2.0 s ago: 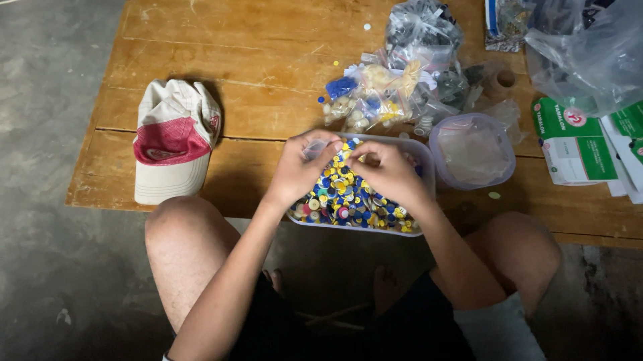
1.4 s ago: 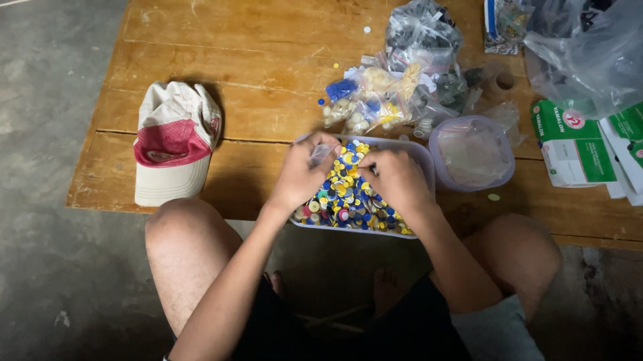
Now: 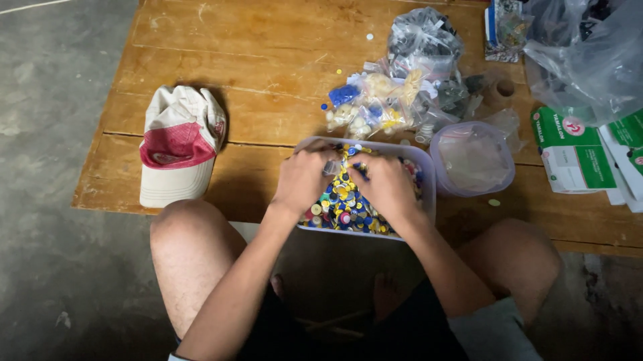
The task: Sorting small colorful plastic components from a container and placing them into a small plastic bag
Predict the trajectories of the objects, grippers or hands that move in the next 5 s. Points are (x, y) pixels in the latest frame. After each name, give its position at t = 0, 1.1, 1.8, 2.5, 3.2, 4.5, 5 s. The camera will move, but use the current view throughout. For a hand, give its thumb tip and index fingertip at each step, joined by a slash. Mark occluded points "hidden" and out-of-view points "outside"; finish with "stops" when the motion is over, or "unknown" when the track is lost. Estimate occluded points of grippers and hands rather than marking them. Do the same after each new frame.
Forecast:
small clear plastic bag: (331, 166) (334, 174) (340, 173) (338, 180) (341, 181) (338, 167) (328, 164)
handful of yellow buttons: hidden hidden hidden hidden hidden (356, 177) (384, 163)
left hand: (333, 174)/(339, 160) (333, 178)/(336, 176) (340, 183)/(339, 172) (335, 185)/(342, 182) (341, 188)/(345, 183) (349, 170)/(362, 163) (339, 165)/(348, 159)
right hand: (351, 173)/(349, 165) (356, 187)/(351, 180) (356, 185)/(354, 179) (355, 195)/(353, 184) (363, 185)/(359, 183) (360, 163)/(346, 161) (378, 153)/(358, 141)

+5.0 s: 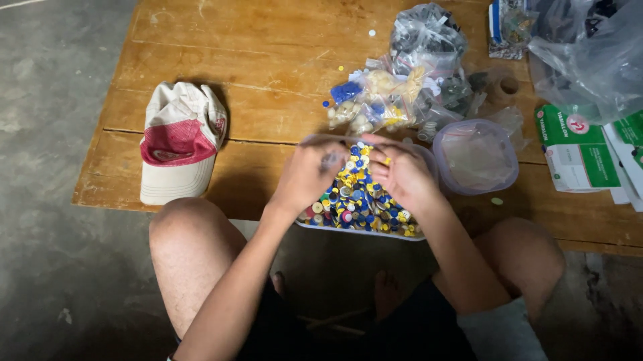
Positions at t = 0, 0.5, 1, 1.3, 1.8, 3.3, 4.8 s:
small clear plastic bag: (331, 161) (339, 176) (335, 163) (349, 165) (350, 162) (327, 152) (335, 168)
left hand: (342, 163)/(351, 157) (339, 185)/(343, 177) (339, 167)/(345, 161) (343, 169)/(352, 161) (343, 166)/(350, 163) (358, 151)/(357, 142) (332, 177)/(347, 169)
right hand: (381, 151)/(361, 139) (370, 168)/(351, 165) (371, 161)/(372, 154) (373, 161)/(370, 154) (367, 156)/(370, 151) (362, 153)/(358, 158) (386, 147)/(363, 139)

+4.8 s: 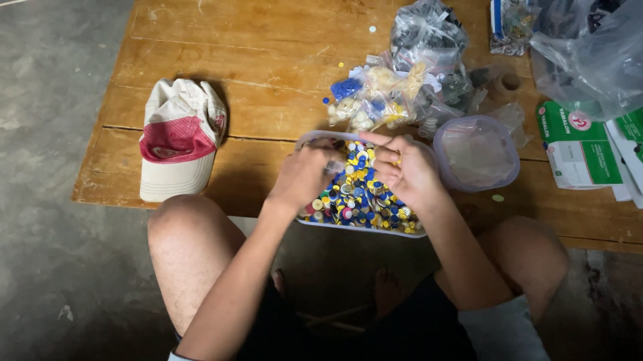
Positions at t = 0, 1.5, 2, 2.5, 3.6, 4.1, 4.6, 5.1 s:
small clear plastic bag: (334, 166) (331, 155) (328, 156) (330, 154) (322, 147) (339, 163) (345, 169) (350, 170)
handful of yellow buttons: (396, 162) (378, 160) (380, 159) hidden (370, 164) (398, 164) (391, 165) (394, 161)
left hand: (331, 175)/(345, 167) (345, 158)/(352, 151) (349, 158)/(353, 151) (340, 161)/(347, 149) (345, 135)/(349, 135) (345, 171)/(347, 166) (341, 175)/(350, 168) (343, 173)/(355, 170)
right hand: (385, 145)/(362, 137) (355, 162)/(356, 156) (358, 159)/(358, 156) (351, 161)/(354, 169) (362, 146)/(349, 147) (386, 141)/(363, 132) (380, 135)/(360, 135) (391, 131)/(373, 134)

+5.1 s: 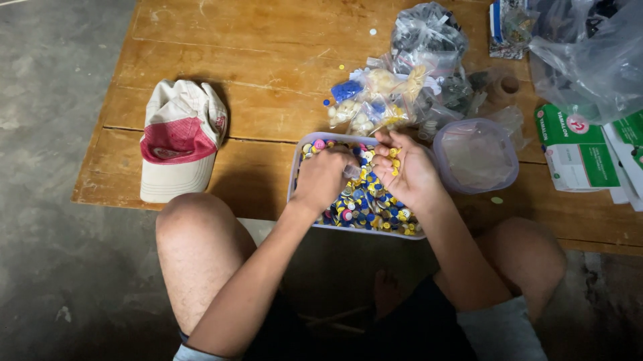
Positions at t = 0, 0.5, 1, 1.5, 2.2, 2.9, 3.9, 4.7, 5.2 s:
small clear plastic bag: (351, 171) (335, 155) (335, 154) (343, 162) (353, 169) (330, 156) (323, 149) (333, 145) (350, 178)
handful of yellow buttons: (394, 162) (389, 162) (365, 172) (400, 168) (397, 182) (390, 161) (387, 160) hidden hidden
left hand: (343, 174)/(355, 171) (349, 155)/(360, 149) (362, 154)/(363, 146) (354, 162)/(363, 155) (348, 177)/(355, 168) (350, 157)/(357, 149) (352, 149)/(347, 157) (357, 136)/(362, 131) (356, 187)/(358, 176)
right hand: (391, 132)/(373, 136) (391, 135)/(374, 138) (368, 151)/(353, 152) (391, 143)/(368, 140) (378, 178)/(380, 171) (354, 160)/(358, 160) (352, 155)/(350, 147) (383, 140)/(384, 144) (391, 185)/(404, 192)

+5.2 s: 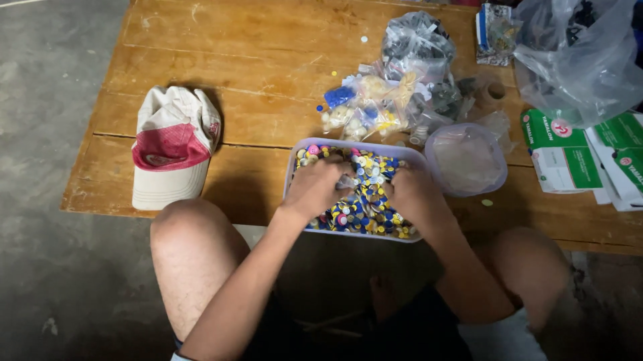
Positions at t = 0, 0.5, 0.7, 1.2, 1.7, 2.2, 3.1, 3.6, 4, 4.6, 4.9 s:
small clear plastic bag: (345, 182) (338, 177) (333, 174) (334, 170) (341, 169) (336, 170) (318, 158) (317, 159) (317, 156) (320, 150) (322, 150)
left hand: (350, 190)/(352, 179) (342, 188)/(342, 180) (341, 182)/(341, 178) (343, 177)/(345, 169) (341, 175)/(344, 168) (330, 172)/(337, 168) (339, 160)/(343, 153) (340, 165)/(344, 157) (339, 158)/(343, 152) (345, 145)/(348, 141) (345, 144)/(350, 142)
right hand: (385, 188)/(397, 195) (380, 186)/(388, 193) (359, 178)/(367, 194) (363, 159)/(362, 182) (357, 174)/(355, 167) (353, 177)/(351, 170) (348, 169)/(349, 165) (345, 168)/(344, 164) (345, 163)/(341, 159) (352, 151)/(358, 161) (352, 144)/(363, 157)

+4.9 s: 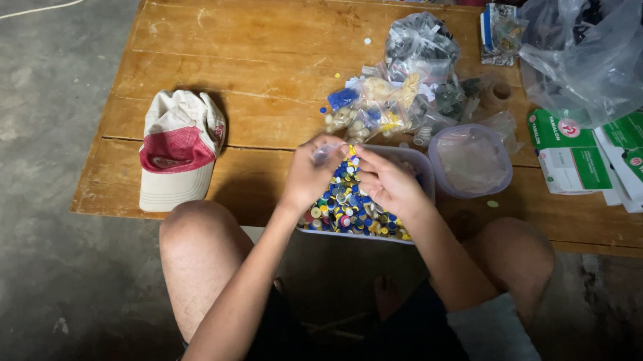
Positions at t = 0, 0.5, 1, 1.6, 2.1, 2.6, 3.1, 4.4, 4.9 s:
small clear plastic bag: (323, 153) (359, 177) (303, 154) (350, 170) (352, 174) (354, 176) (344, 167) stops
left hand: (346, 148)/(352, 146) (363, 174)/(376, 162) (325, 149)/(330, 151) (369, 179)/(366, 156) (361, 171)/(369, 166) (364, 170)/(367, 162) (360, 162)/(363, 154) (362, 175)/(346, 165) (361, 179)/(351, 165)
right hand: (354, 148)/(364, 160) (371, 144)/(369, 158) (384, 139)/(363, 125) (395, 134)/(368, 140) (378, 141)/(355, 145) (373, 145)/(354, 151) (365, 156)/(356, 152) (381, 166)/(358, 142) (379, 170)/(353, 146)

